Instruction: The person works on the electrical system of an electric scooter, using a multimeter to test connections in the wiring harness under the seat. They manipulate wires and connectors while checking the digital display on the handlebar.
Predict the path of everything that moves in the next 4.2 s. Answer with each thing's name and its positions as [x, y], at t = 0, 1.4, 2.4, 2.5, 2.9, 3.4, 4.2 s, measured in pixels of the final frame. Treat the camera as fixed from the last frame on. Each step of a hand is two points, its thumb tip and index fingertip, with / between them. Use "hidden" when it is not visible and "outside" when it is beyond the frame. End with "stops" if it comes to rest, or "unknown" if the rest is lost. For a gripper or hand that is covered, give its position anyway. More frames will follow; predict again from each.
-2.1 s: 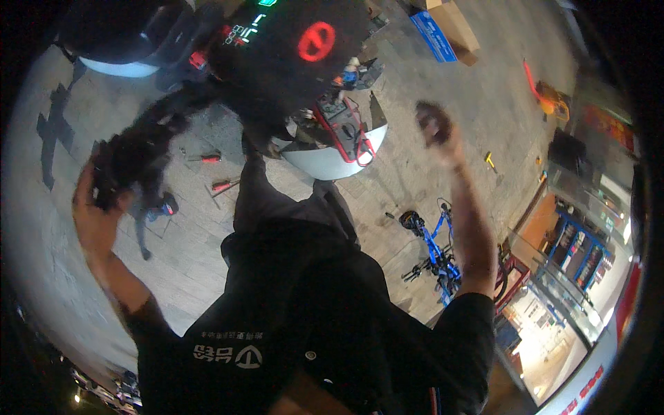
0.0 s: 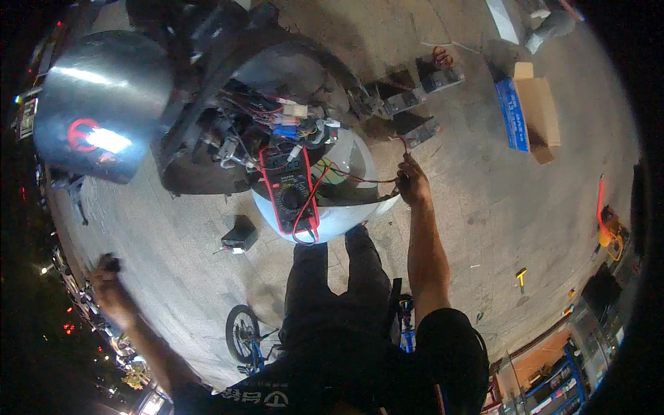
red and black multimeter probes: [406, 156] [448, 174] [324, 115] [319, 106] [318, 100] [325, 96] [312, 114]
blue wiring connector: [285, 131] [285, 131] [285, 131] [283, 122] [287, 117] [289, 113] [272, 137]
left hand: [109, 274]/[107, 257] [324, 245]/[330, 231] [279, 128]/[269, 118] [285, 126]/[272, 116] [292, 123]/[277, 116] [289, 127]/[281, 122] [288, 138]/[279, 124]
right hand: [403, 165]/[401, 155] [452, 188]/[425, 177] [305, 148]/[319, 129] [302, 137]/[316, 119] [307, 124]/[317, 112] [310, 119]/[319, 108] [304, 135]/[306, 125]

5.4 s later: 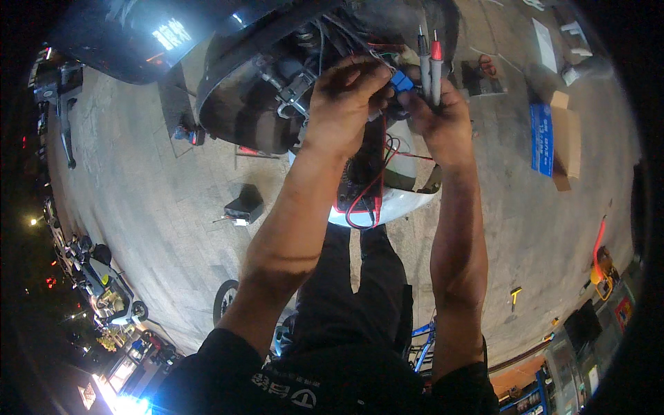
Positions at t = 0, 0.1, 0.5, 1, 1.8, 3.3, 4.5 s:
red and black multimeter probes: [431, 68] [432, 69] [434, 73] [437, 72] [442, 81] [426, 86] [433, 97]
left hand: [383, 70]/[381, 67] [386, 71]/[383, 68] [381, 77]/[376, 70] [382, 77]/[382, 72] [375, 74]/[377, 66] [387, 93]/[377, 70] [372, 84]/[372, 67]
right hand: [403, 97]/[404, 79] [402, 96]/[403, 78] [404, 98]/[404, 79] [410, 89]/[407, 74] [399, 100]/[410, 85] [386, 108]/[398, 80] [411, 108]/[408, 99]

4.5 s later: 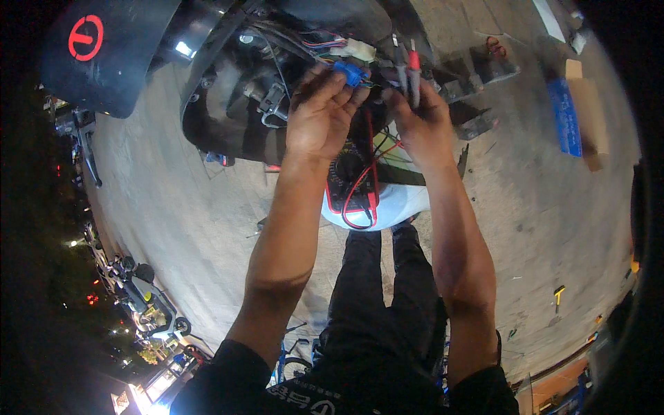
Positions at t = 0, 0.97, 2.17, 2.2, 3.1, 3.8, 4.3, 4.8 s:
red and black multimeter probes: [409, 78] [402, 80] [395, 61] [395, 63] [399, 58] [400, 102] stops
right hand: [387, 95]/[384, 86] [376, 93]/[376, 88] [374, 82]/[370, 77] [374, 83]/[370, 78] [379, 77]/[377, 74] [399, 123]/[398, 115] [400, 120]/[402, 114] [404, 119]/[408, 122]

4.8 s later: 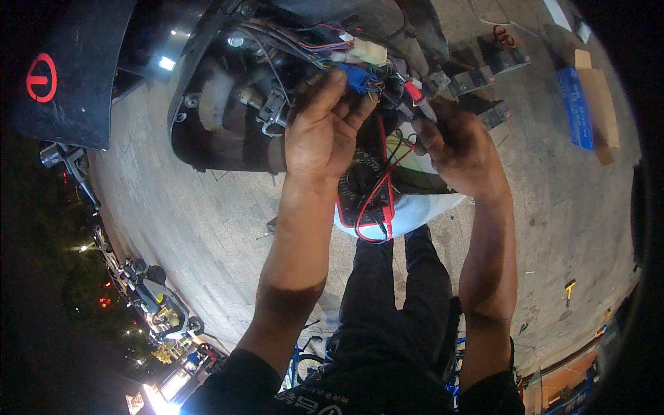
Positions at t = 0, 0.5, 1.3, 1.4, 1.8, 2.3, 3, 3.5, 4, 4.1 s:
red and black multimeter probes: [412, 104] [411, 105] [411, 100] [412, 101] [412, 99] [415, 103] [425, 127] [407, 105] [402, 95] [409, 88]
blue wiring connector: [355, 78] [356, 78] [361, 85] [360, 84] [359, 82] [359, 81] [353, 85] [338, 81] [344, 84] [347, 86]
left hand: [331, 77]/[339, 69] [336, 82]/[340, 68] [348, 92]/[342, 68] [345, 92]/[343, 65] [346, 94]/[341, 65] [347, 97]/[339, 68] [337, 89]/[334, 81] [312, 79]/[334, 67] [314, 83]/[332, 72] [317, 83]/[334, 69]
right hand: [421, 124]/[424, 126] [417, 125]/[418, 126] [415, 120]/[411, 119] [414, 121]/[410, 121] [410, 115]/[405, 112] [411, 116]/[407, 109] [418, 131]/[417, 121] [395, 112]/[391, 81] [376, 102]/[374, 84] [379, 101]/[375, 90]

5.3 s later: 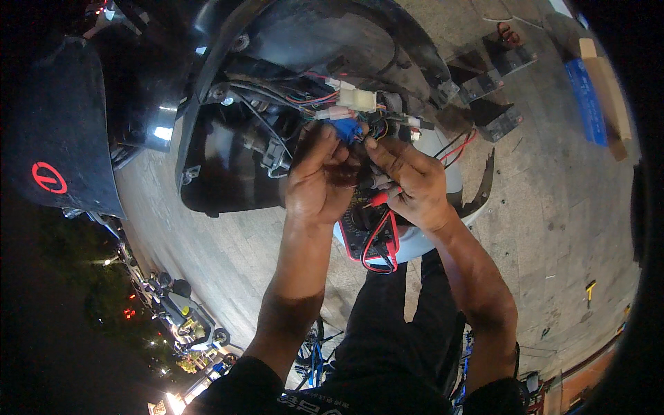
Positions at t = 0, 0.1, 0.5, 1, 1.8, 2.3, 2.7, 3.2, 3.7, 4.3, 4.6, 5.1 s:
red and black multimeter probes: [386, 191] [386, 191] [397, 186] [391, 182] [416, 175] [358, 93] [361, 52] [347, 73] [337, 73] [348, 83] [382, 87] [360, 81]
blue wiring connector: [347, 129] [346, 129] [350, 136] [353, 138] [354, 137] hidden hidden hidden hidden [339, 114] [337, 121] [329, 129]
left hand: [326, 132]/[338, 115] [325, 132]/[338, 115] [329, 142]/[340, 115] [331, 154]/[334, 112] [333, 152]/[337, 114] [352, 139]/[340, 117] [358, 136]/[346, 118] [358, 134]/[347, 125] [360, 133]/[344, 121] [349, 134]/[333, 113] [343, 143]/[326, 121] [336, 149]/[317, 125]
right hand: [384, 184]/[368, 143] [385, 183]/[365, 142] [391, 178]/[373, 144] [382, 174]/[367, 138] [388, 167]/[382, 142] [350, 128]/[364, 107] [345, 108]/[364, 104] [356, 118]/[373, 102] [341, 121]/[340, 88] [344, 120]/[349, 97] [363, 126]/[366, 110] [348, 128]/[356, 115]

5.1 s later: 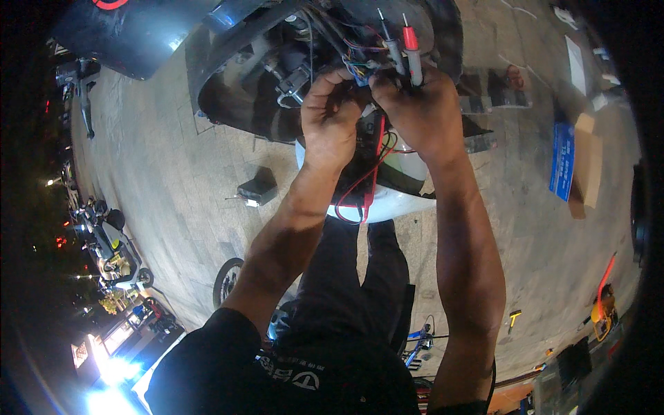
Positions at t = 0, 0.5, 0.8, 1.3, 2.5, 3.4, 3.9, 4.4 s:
red and black multimeter probes: [406, 55] [404, 28] [397, 25] [403, 34] [403, 46] [390, 21] [405, 26] [394, 25]
blue wiring connector: [361, 79] [366, 74] [365, 72] [366, 76] [369, 76] [374, 74] stops
left hand: [358, 98]/[353, 72] [364, 93]/[362, 75] [362, 91]/[362, 75] [367, 92]/[361, 74] [364, 93]/[360, 70] [370, 87]/[369, 71] [376, 87]/[375, 70] [377, 86]/[375, 73]
right hand: [380, 84]/[387, 78] [374, 70]/[378, 77] [371, 66]/[375, 73] [380, 73]/[383, 85] [386, 78]/[391, 84] [383, 70]/[387, 72] stops

